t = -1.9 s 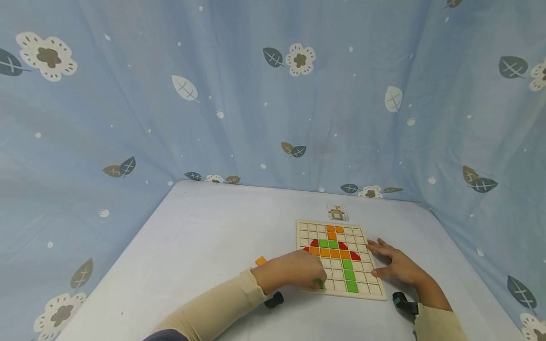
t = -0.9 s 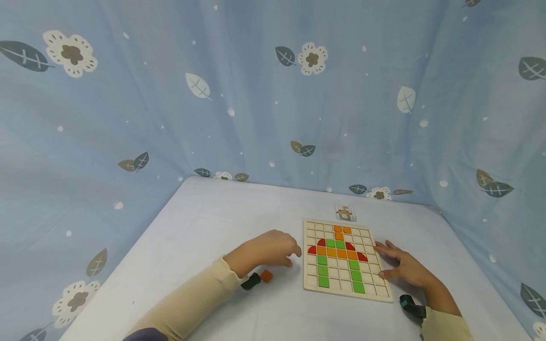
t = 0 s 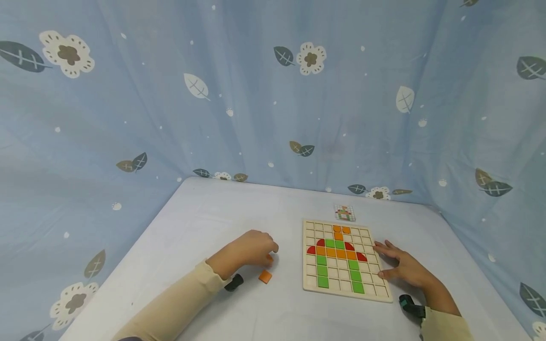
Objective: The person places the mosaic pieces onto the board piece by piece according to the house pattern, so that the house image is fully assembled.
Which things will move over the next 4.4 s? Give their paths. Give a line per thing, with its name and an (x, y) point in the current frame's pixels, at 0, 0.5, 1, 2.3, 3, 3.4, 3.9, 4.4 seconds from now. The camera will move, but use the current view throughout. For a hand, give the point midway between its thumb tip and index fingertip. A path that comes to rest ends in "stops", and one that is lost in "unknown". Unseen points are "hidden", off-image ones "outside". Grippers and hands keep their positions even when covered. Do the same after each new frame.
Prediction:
orange square tile: hidden (269, 256) (269, 254) (296, 255) (318, 260) (329, 266) (342, 275) (347, 282)
left hand: (270, 263) (267, 260) (266, 260) (295, 261) (320, 266) (331, 273) (344, 282) (349, 291)

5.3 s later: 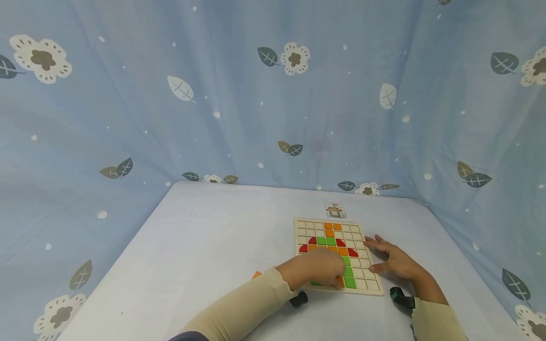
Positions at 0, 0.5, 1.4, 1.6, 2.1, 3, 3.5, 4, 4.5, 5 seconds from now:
orange square tile: (258, 276) hidden hidden hidden (257, 277) (260, 273) (277, 273) (295, 272) (314, 275) (327, 279)
left hand: (338, 290) (334, 289) (284, 287) (274, 285) (260, 285) (257, 280) (277, 279) (296, 277) (315, 282) (328, 287)

